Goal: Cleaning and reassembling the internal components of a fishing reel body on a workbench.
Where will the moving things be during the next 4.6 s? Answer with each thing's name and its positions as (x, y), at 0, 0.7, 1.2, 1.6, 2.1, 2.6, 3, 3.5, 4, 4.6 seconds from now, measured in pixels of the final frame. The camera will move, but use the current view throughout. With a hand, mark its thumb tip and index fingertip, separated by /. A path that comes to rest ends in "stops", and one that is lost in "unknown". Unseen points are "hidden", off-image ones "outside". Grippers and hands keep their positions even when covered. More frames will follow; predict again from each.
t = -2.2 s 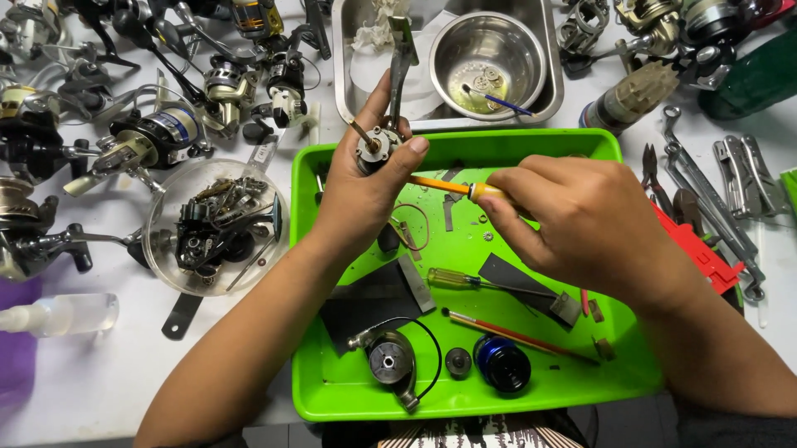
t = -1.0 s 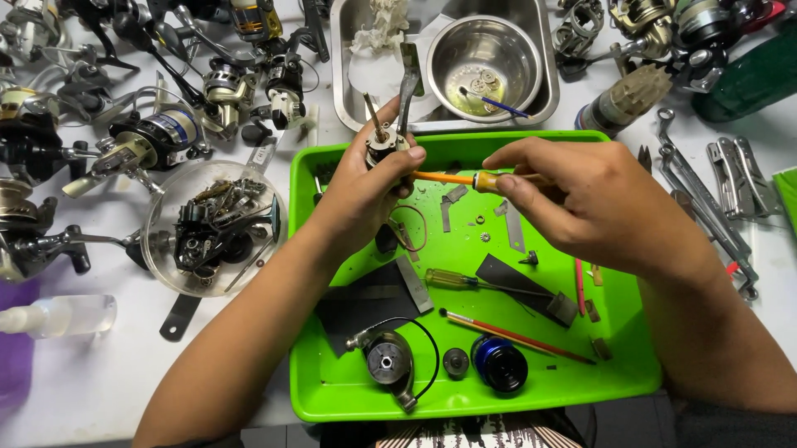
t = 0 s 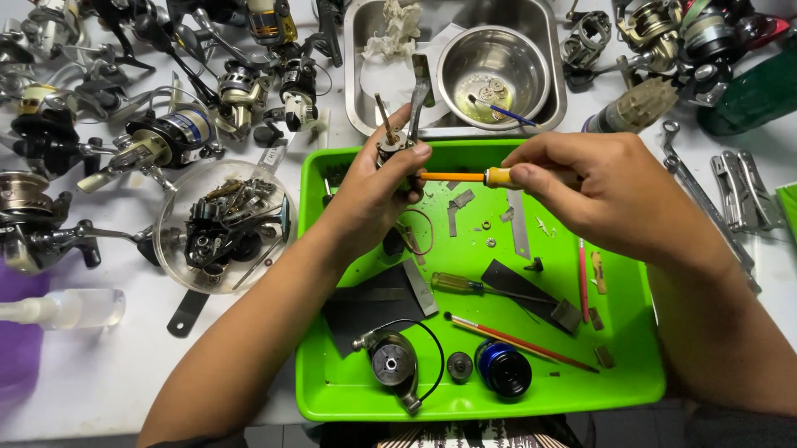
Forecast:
dark fishing reel body with shaft and foot: (398, 149) (401, 148) (398, 146) (403, 146) (408, 152) (405, 153) (405, 153) (414, 160) (420, 170) (425, 176)
orange-shafted screwdriver with amber handle: (496, 178) (495, 187) (495, 185) (498, 187) (503, 193) (501, 197) (501, 199) (522, 191) (522, 181) (534, 187)
left hand: (424, 150)/(413, 107) (431, 157)/(415, 106) (431, 159)/(416, 108) (432, 160)/(419, 110) (438, 164)/(428, 112) (435, 159)/(428, 113) (434, 159)/(428, 114) (422, 146)/(432, 116) (420, 155)/(445, 122) (444, 180)/(454, 134)
right hand: (519, 175)/(509, 172) (505, 207)/(502, 175) (503, 205)/(501, 180) (509, 213)/(494, 172) (514, 217)/(507, 169) (512, 215)/(495, 175) (513, 218)/(499, 170) (534, 203)/(521, 181) (537, 199)/(525, 172) (547, 200)/(535, 175)

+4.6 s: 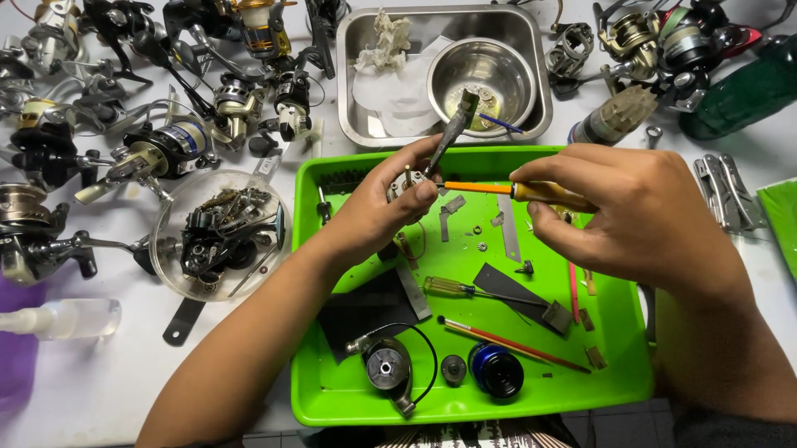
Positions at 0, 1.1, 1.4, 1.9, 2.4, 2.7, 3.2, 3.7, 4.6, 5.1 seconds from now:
dark fishing reel body with shaft and foot: (415, 183) (415, 177) (414, 176) (412, 174) (413, 172) (413, 173) (412, 173) (412, 172) (401, 160) (400, 161)
orange-shafted screwdriver with amber handle: (518, 192) (522, 190) (523, 189) (516, 187) (530, 186) (526, 192) (518, 193) (515, 192) (506, 200) (498, 204)
left hand: (432, 186)/(442, 142) (429, 183)/(437, 131) (429, 183)/(437, 130) (426, 178)/(431, 124) (426, 174)/(431, 123) (419, 175)/(437, 125) (421, 174)/(433, 123) (424, 175)/(433, 122) (410, 157)/(410, 114) (406, 156)/(409, 115)
right hand: (531, 204)/(519, 180) (539, 203)/(526, 181) (542, 199)/(526, 179) (525, 201)/(517, 174) (533, 200)/(531, 176) (528, 210)/(527, 186) (525, 211)/(521, 184) (509, 214)/(509, 174) (510, 216)/(497, 195) (498, 217)/(487, 198)

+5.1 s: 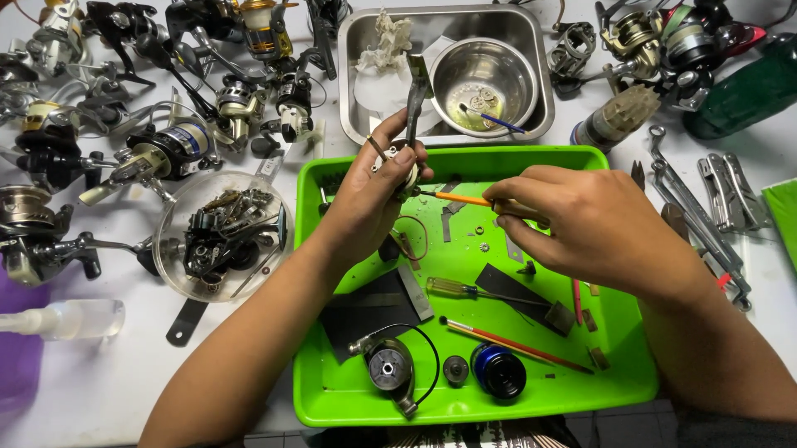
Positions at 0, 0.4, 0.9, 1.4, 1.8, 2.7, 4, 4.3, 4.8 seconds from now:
dark fishing reel body with shaft and foot: (401, 162) (400, 161) (399, 161) (401, 164) (401, 164) (399, 164) (404, 166) (441, 209) (450, 219)
orange-shafted screwdriver with amber handle: (499, 205) (498, 205) (501, 204) (498, 205) (499, 203) (496, 208) (511, 204) (538, 208) (543, 214)
left hand: (407, 157)/(410, 116) (406, 155)/(411, 116) (399, 155)/(410, 115) (402, 157)/(413, 117) (403, 159)/(413, 118) (426, 180)/(410, 114) (435, 183)/(416, 116) (446, 237)/(462, 159) (426, 248)/(470, 165)
right hand: (500, 218)/(489, 199) (500, 218)/(490, 199) (503, 218)/(494, 199) (499, 218)/(490, 200) (504, 219)/(492, 198) (496, 221)/(488, 200) (522, 214)/(505, 196) (553, 225)/(536, 197) (554, 229)/(545, 207)

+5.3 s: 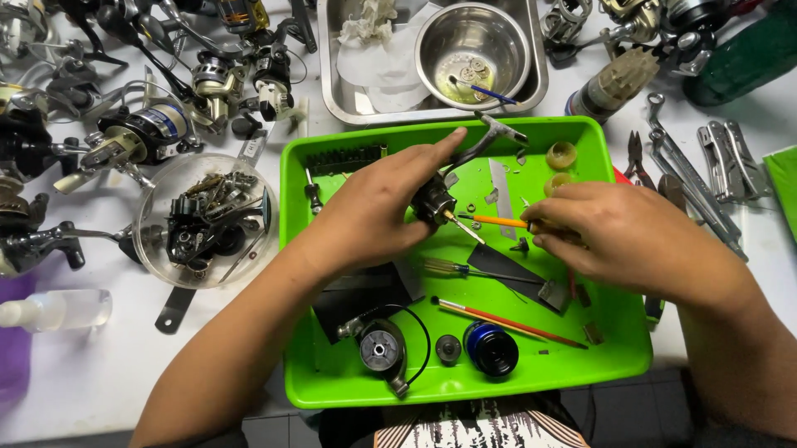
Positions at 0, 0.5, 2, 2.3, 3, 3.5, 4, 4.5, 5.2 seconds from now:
dark fishing reel body with shaft and foot: (437, 194) (426, 173) (383, 157) (381, 156) (400, 175) (399, 184) (403, 188) (401, 185) (359, 145)
orange-shafted screwdriver with amber handle: (536, 227) (522, 273) stops
left hand: (416, 223)/(463, 130) (446, 215)/(444, 127) (387, 189)/(396, 146) (384, 188)/(394, 143) (408, 217)/(406, 158) (412, 222)/(410, 162) (415, 228)/(416, 168) (412, 223)/(411, 163) (348, 155)/(368, 122)
right hand: (541, 241)/(532, 222) (498, 232)/(493, 211) (409, 175)/(411, 174) (420, 173)/(419, 168) (422, 168)/(414, 168) (421, 175)/(421, 176) (425, 181)/(430, 183) (425, 181)/(424, 180) (431, 162)/(426, 156)

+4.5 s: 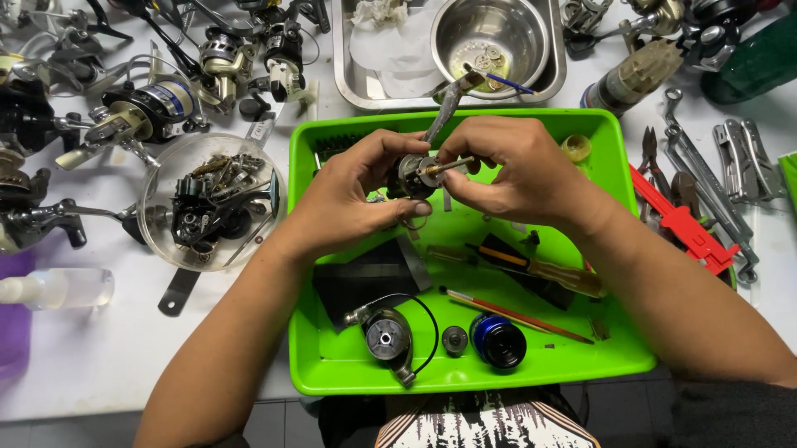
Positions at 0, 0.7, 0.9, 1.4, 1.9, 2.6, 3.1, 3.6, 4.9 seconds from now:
dark fishing reel body with shaft and foot: (417, 171) (377, 127) (384, 134) (388, 134) (395, 137) (400, 134) (403, 140) (407, 140) (356, 103)
left hand: (427, 210)/(428, 148) (367, 137)/(387, 104) (359, 137)/(395, 108) (359, 134)/(394, 109) (364, 140)/(400, 116) (382, 157)/(403, 123) (402, 177)/(394, 132) (415, 180)/(400, 129) (355, 138)/(361, 99)
right hand: (442, 167)/(441, 166) (448, 148)/(444, 143) (464, 118)/(475, 86) (467, 114)/(477, 56) (472, 108)/(481, 49) (469, 107)/(477, 72) (415, 167)/(429, 166) (423, 167)/(429, 169) (430, 158)/(424, 141)

